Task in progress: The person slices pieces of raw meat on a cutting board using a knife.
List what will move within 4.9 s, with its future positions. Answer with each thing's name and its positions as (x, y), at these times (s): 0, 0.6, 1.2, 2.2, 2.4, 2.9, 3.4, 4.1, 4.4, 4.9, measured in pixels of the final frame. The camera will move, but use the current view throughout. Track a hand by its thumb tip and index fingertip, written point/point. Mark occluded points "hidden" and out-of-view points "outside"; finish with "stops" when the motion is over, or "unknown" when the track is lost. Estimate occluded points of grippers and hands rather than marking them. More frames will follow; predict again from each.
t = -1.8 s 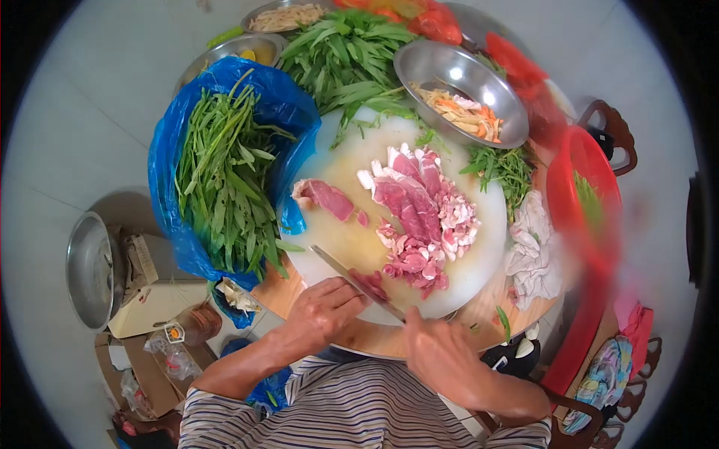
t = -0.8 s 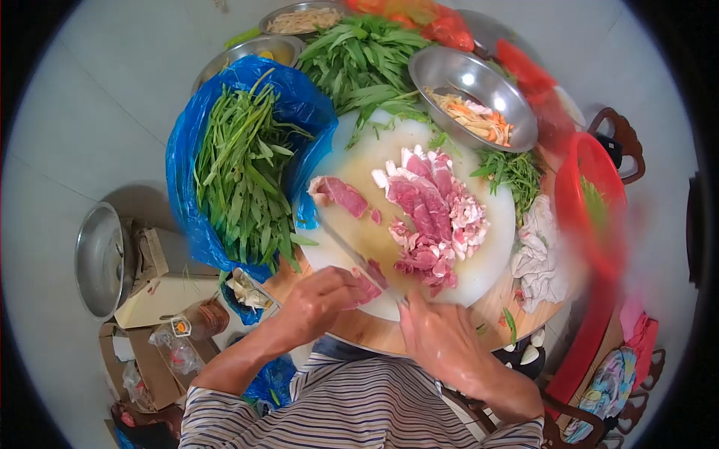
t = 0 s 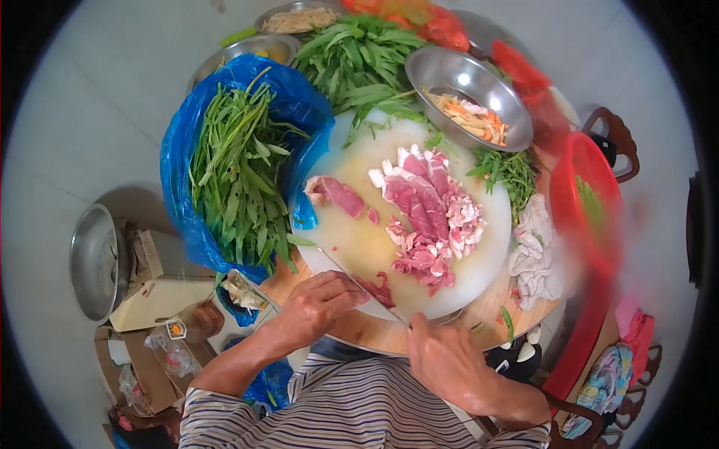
steel cleaver: (364, 288) (352, 282) (385, 278) (413, 272) (413, 275) (409, 275) (401, 275) (394, 259) (393, 270) (403, 284)
raw meat slice: (359, 292) (353, 290) (350, 296) (368, 276) (362, 268) (362, 270) (362, 270) (363, 266) (365, 267) (379, 292)
left hand: (343, 311)/(363, 294) (343, 311)/(360, 295) (355, 304)/(355, 288) (360, 278)/(364, 263) (349, 270)/(350, 251) (348, 322)/(362, 311) (329, 295)/(343, 287) (358, 294)/(368, 273) (356, 288)/(371, 269) (354, 324)/(374, 307)
right hand: (416, 339)/(423, 333) (403, 331)/(416, 329) (426, 323)/(435, 316) (441, 324)/(450, 325) (442, 327)/(452, 328) (440, 326)/(451, 329) (437, 323)/(450, 326) (433, 309)/(445, 311) (436, 313)/(448, 315) (444, 329)/(457, 331)

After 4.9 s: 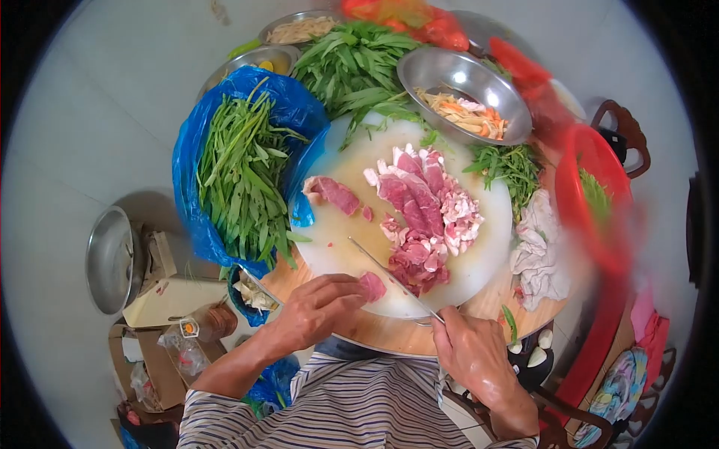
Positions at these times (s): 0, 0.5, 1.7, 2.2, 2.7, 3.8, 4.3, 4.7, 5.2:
steel cleaver: (393, 278) (385, 293) (349, 267) (370, 285) (353, 260) (367, 288) (351, 247) (364, 292) (363, 275)
raw meat slice: (370, 286) (374, 285) (361, 280) (365, 284) (363, 284) (363, 292) (363, 287) (361, 295) (361, 299)
left hand: (346, 317)/(364, 300) (357, 313)/(375, 290) (353, 313)/(372, 292) (354, 315)/(371, 292) (353, 312)/(369, 291) (348, 314)/(366, 297) (351, 318)/(367, 301) stops
right hand: (435, 325)/(448, 328) (430, 344)/(441, 341) (401, 316)/(407, 304) (420, 334)/(428, 329) (402, 308)/(414, 308) (413, 336)/(424, 337) (386, 296)/(400, 296) (413, 343)/(422, 337) (408, 320)/(420, 317)

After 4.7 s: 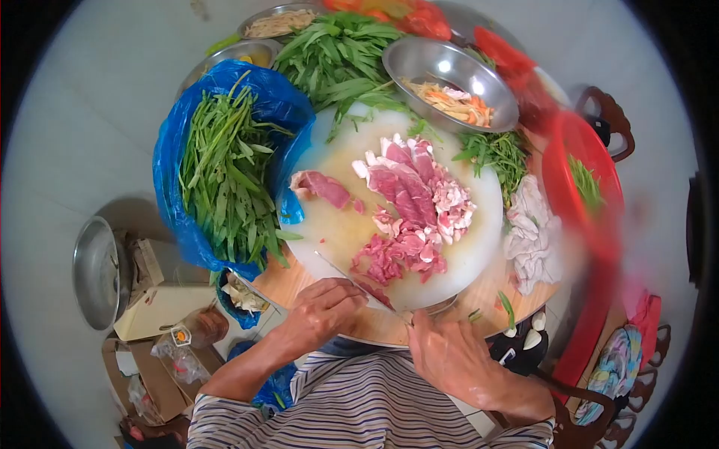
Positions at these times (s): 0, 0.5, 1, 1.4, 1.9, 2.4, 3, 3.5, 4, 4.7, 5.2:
steel cleaver: (362, 287) (360, 270) (382, 276) (394, 264) (392, 262) (371, 273) (374, 275) (373, 292) (333, 273) (375, 239) (392, 237)
raw meat slice: (358, 291) (358, 294) (327, 283) (329, 280) (350, 265) (360, 284) (362, 287) (369, 295) (349, 284) hidden hidden
left hand: (348, 314)/(361, 299) (350, 313)/(365, 300) (332, 287)/(336, 271) (344, 288)/(347, 273) (328, 282)/(326, 270) (353, 315)/(369, 299) (349, 313)/(363, 300) (358, 321)/(370, 308) (357, 317)/(365, 309) (348, 287)/(346, 272) (339, 266)/(340, 255)
right hand: (416, 336)/(424, 329) (409, 313)/(421, 308) (429, 317)/(439, 318) (433, 310)/(443, 314) (430, 310)/(441, 314) (416, 318)/(431, 321) (419, 322)/(434, 326) (425, 333)/(435, 326) (396, 322)/(398, 312) (410, 301)/(420, 298) (428, 296)/(438, 294)

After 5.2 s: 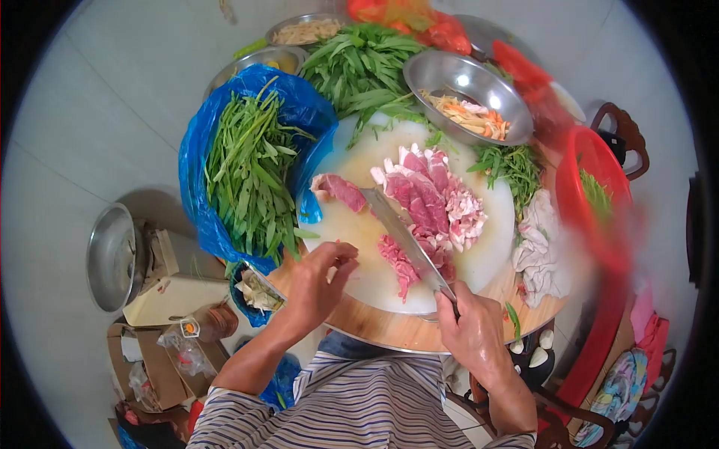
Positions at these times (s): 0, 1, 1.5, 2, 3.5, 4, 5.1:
steel cleaver: (404, 240) (418, 308) (408, 285) (406, 277) (421, 246) (393, 251) (382, 260)
raw meat slice: (397, 187) (398, 191) (398, 193) (394, 186) (371, 267) stops
left hand: (351, 265)/(353, 255) (448, 172)/(460, 159) (401, 200)/(428, 182) (397, 196)/(408, 173) (359, 316)/(381, 301) (371, 302)/(384, 278) (369, 302)/(383, 275)
right hand: (435, 299)/(445, 298) (475, 331)/(478, 321) (459, 318)/(466, 315) (455, 319)/(465, 316) (454, 306)/(461, 310) (434, 301)/(444, 301) (430, 301)/(438, 295)

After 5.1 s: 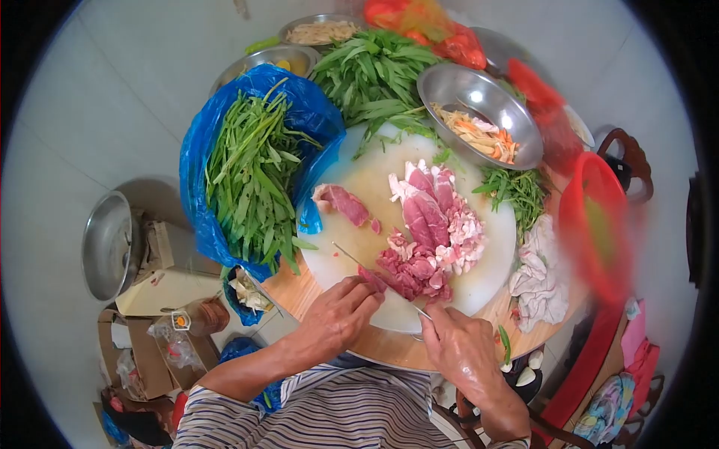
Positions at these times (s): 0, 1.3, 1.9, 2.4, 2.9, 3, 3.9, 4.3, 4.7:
steel cleaver: (380, 278) (386, 298) (371, 282) (384, 298) (372, 255) (374, 284) (384, 306) (362, 249) (367, 288)
right hand: (424, 323)/(433, 318) (420, 355)/(429, 344) (417, 347)/(420, 335) (429, 358)/(435, 357) (404, 311)/(414, 310) (415, 336)/(425, 335) (423, 361)/(432, 353) (394, 303)/(406, 304) (409, 345)/(419, 340)

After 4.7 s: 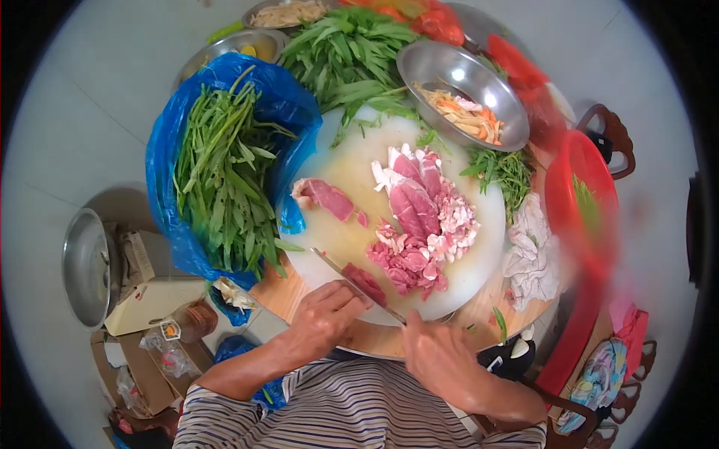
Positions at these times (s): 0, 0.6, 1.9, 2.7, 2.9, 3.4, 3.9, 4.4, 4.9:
steel cleaver: (359, 286) (371, 301) (351, 296) (380, 287) (390, 310) (390, 311) (399, 262) (403, 269) (384, 283)
raw meat slice: (358, 290) (362, 299) (353, 302) (348, 308) hidden hidden hidden hidden hidden
raw meat slice: (404, 208) (404, 208) (404, 208) (404, 208) (404, 208) (398, 221) (339, 291) (351, 276) (362, 284)
left hand: (351, 322)/(367, 300) (349, 320)/(365, 303) (340, 321)/(356, 305) (337, 297)/(332, 286) (359, 292)/(370, 275) (399, 246)/(415, 237) (343, 303)/(346, 279) (356, 286)/(348, 263) (363, 316)/(372, 301)
right hand: (409, 340)/(419, 334) (420, 352)/(428, 342) (416, 344)/(421, 337) (433, 331)/(445, 329) (433, 333)/(443, 331) (452, 337)/(458, 332) (439, 302)/(449, 303) (439, 317)/(449, 317) (423, 326)/(436, 328)

